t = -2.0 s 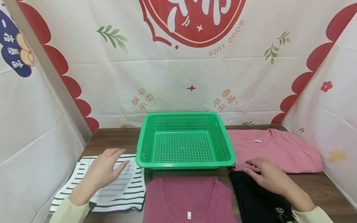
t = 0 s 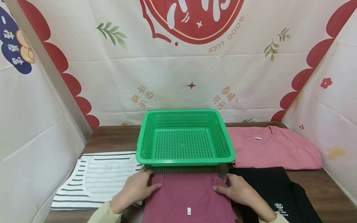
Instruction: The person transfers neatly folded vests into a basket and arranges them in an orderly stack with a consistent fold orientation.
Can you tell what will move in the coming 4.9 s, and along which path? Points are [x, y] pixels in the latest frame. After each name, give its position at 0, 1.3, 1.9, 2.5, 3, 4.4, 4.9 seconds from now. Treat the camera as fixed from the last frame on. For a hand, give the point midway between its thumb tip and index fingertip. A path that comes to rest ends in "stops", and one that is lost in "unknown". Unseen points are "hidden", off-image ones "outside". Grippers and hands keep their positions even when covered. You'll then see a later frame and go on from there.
folded mauve vest: [189, 199] [188, 201] [188, 200] [188, 195] [187, 195] [188, 195] [186, 179]
left hand: [163, 180] [168, 181] [168, 181] [165, 173] [165, 174] [159, 177] [155, 159]
right hand: [225, 187] [218, 188] [219, 188] [214, 181] [211, 179] [220, 179] [220, 168]

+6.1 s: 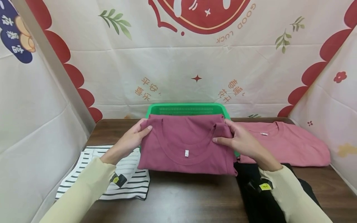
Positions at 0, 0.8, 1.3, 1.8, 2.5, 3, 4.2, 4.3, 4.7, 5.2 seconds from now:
folded mauve vest: [187, 144] [186, 137] [187, 133] [188, 131] [188, 132] [188, 133] [187, 135] stops
left hand: [160, 125] [160, 119] [162, 116] [164, 115] [164, 118] [166, 119] [167, 124] stops
right hand: [219, 131] [217, 123] [217, 120] [216, 118] [215, 121] [216, 125] stops

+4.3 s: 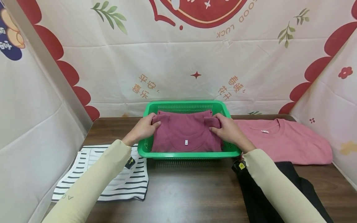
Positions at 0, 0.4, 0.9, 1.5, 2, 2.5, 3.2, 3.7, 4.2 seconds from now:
left hand: [165, 123] [166, 124] [166, 124] [165, 125] [166, 126] [178, 134] [205, 164] [226, 180] [237, 182]
right hand: [216, 124] [216, 124] [215, 124] [216, 121] [219, 119] [230, 119] [266, 135] [285, 154] [302, 168]

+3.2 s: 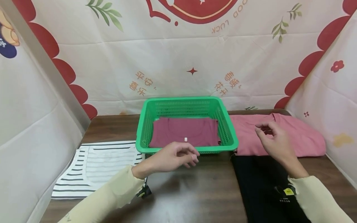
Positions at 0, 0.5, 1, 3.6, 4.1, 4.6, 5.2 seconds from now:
folded black vest with white logo: [272, 188] [272, 188] [272, 188] [280, 187] [280, 187] [280, 188] [280, 190]
left hand: [202, 158] [222, 172] [233, 175] [260, 176] [253, 177] stops
right hand: [261, 129] [279, 147] [296, 160] [297, 176] unknown

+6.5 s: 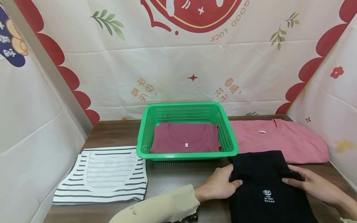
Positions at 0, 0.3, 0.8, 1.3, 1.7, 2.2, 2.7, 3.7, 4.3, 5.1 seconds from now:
folded black vest with white logo: [266, 188] [266, 188] [266, 188] [266, 190] [268, 190] [269, 185] [261, 177] [237, 162] [219, 155] [203, 147]
left hand: [247, 178] [246, 181] [247, 182] [249, 182] [251, 182] [249, 179] [239, 169] [218, 149] [199, 140] [184, 131]

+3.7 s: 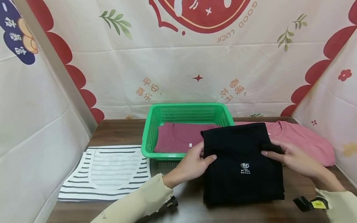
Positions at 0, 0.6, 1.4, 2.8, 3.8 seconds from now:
folded black vest with white logo: [243, 164] [225, 156] [208, 147] [194, 144] [193, 138]
left hand: [224, 149] [205, 140] [189, 131] [176, 128] [172, 120]
right hand: [265, 148] [248, 140] [232, 134] [217, 131] [216, 127]

